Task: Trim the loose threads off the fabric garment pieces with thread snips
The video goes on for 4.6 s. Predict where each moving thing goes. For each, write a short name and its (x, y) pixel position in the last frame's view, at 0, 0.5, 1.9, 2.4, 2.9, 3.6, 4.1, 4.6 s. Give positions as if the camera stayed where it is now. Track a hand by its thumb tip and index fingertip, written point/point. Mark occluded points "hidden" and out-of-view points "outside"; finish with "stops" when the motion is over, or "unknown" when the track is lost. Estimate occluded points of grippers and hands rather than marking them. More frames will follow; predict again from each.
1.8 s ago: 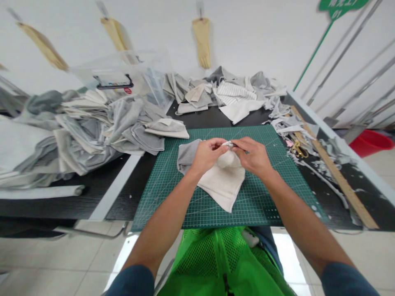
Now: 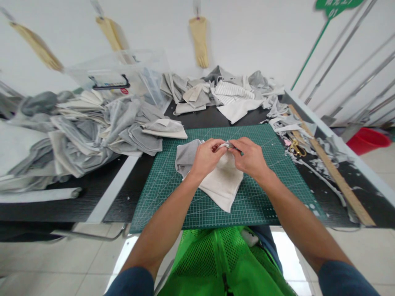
dark thread snips: (236, 148) (234, 147) (242, 143) (244, 147) (240, 150) (238, 148) (237, 149) (237, 145)
left hand: (226, 149)/(227, 145) (226, 149)/(228, 146) (231, 154)/(224, 144) (227, 152)/(221, 142) stops
right hand: (232, 149)/(226, 146) (232, 149)/(226, 148) (233, 144)/(238, 152) (237, 151)/(234, 143) (233, 156)/(230, 151) (228, 153)/(228, 148) (228, 152)/(228, 149) (231, 149)/(233, 147)

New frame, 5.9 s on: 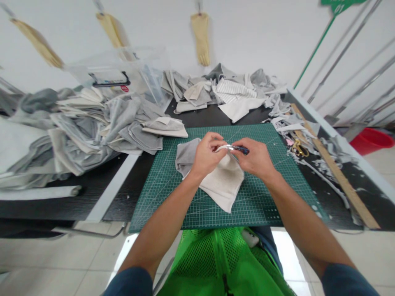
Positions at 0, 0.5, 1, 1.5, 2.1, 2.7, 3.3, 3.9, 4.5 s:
cream fabric piece: (223, 181) (225, 180) (226, 181) (226, 180) (226, 179) (225, 179) (238, 167) (237, 176) (236, 178)
dark thread snips: (239, 149) (240, 149) (239, 149) (240, 148) (247, 145) (243, 150) (268, 134) (268, 150) (241, 154)
left hand: (229, 149)/(222, 140) (229, 149)/(222, 140) (229, 150)/(222, 141) (229, 150)/(222, 140) (230, 150)/(224, 140) (229, 147)/(223, 138) (210, 147)/(208, 145) (215, 161)/(220, 157) (215, 165)/(214, 157)
right hand: (233, 151)/(232, 149) (233, 151)/(231, 148) (232, 151)/(232, 149) (233, 150)/(232, 150) (230, 148)/(231, 149) (229, 151)/(233, 155) (255, 134)/(259, 134) (262, 136)/(258, 153) (231, 162)/(232, 160)

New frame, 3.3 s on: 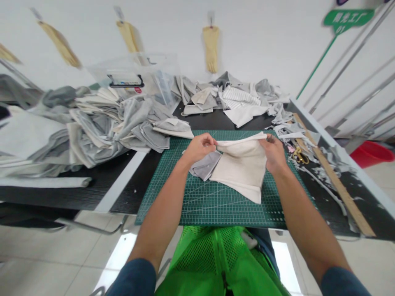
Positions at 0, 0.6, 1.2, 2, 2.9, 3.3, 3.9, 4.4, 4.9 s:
cream fabric piece: (241, 167) (240, 175) (239, 178) (217, 146) (172, 134) (168, 138) stops
gray fabric piece: (204, 166) (204, 166) (204, 166) (204, 166) (204, 166) (192, 156) (203, 152) (203, 141) (192, 133)
dark thread snips: (270, 140) (270, 154) (244, 156) (236, 147) (228, 146) (223, 147) (241, 153) (224, 152) (235, 148)
left hand: (215, 149)/(213, 147) (219, 162)/(225, 158) (219, 166)/(218, 159) (211, 137)/(211, 133) (167, 138)/(164, 122) (193, 140)/(192, 138) (191, 146)/(194, 144) (194, 137)/(198, 132) (185, 134)/(186, 128)
right hand: (258, 139)/(261, 139) (265, 141)/(260, 156) (234, 163)/(235, 162) (227, 147)/(228, 150) (228, 145)/(225, 145) (226, 152)/(218, 148) (243, 155)/(238, 153) (217, 154)/(218, 154) (235, 152)/(233, 150)

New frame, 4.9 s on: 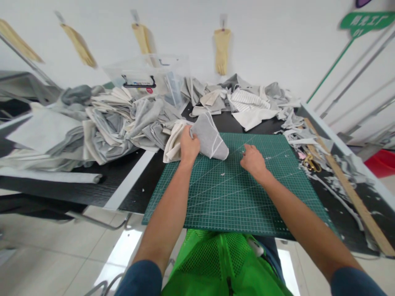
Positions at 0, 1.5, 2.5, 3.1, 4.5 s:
gray fabric piece: (209, 137) (222, 147) (247, 174) (247, 185) (249, 184)
dark thread snips: (244, 152) hidden (260, 157) (248, 156) (255, 154)
left hand: (195, 136)/(196, 130) (217, 164)/(220, 155) (225, 154)/(228, 146) (235, 156)/(236, 153) (233, 159)/(239, 161)
right hand: (244, 156)/(242, 154) (241, 159)/(231, 152) (258, 139)/(254, 155) (238, 157)/(238, 155) (245, 150)/(244, 155)

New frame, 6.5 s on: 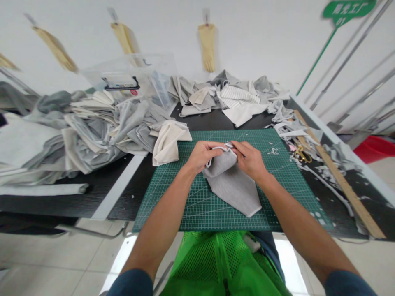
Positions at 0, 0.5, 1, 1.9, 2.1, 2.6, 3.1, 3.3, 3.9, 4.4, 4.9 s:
right hand: (234, 151)/(228, 142) (235, 149)/(230, 142) (233, 153)/(228, 146) (234, 153)/(229, 149) stops

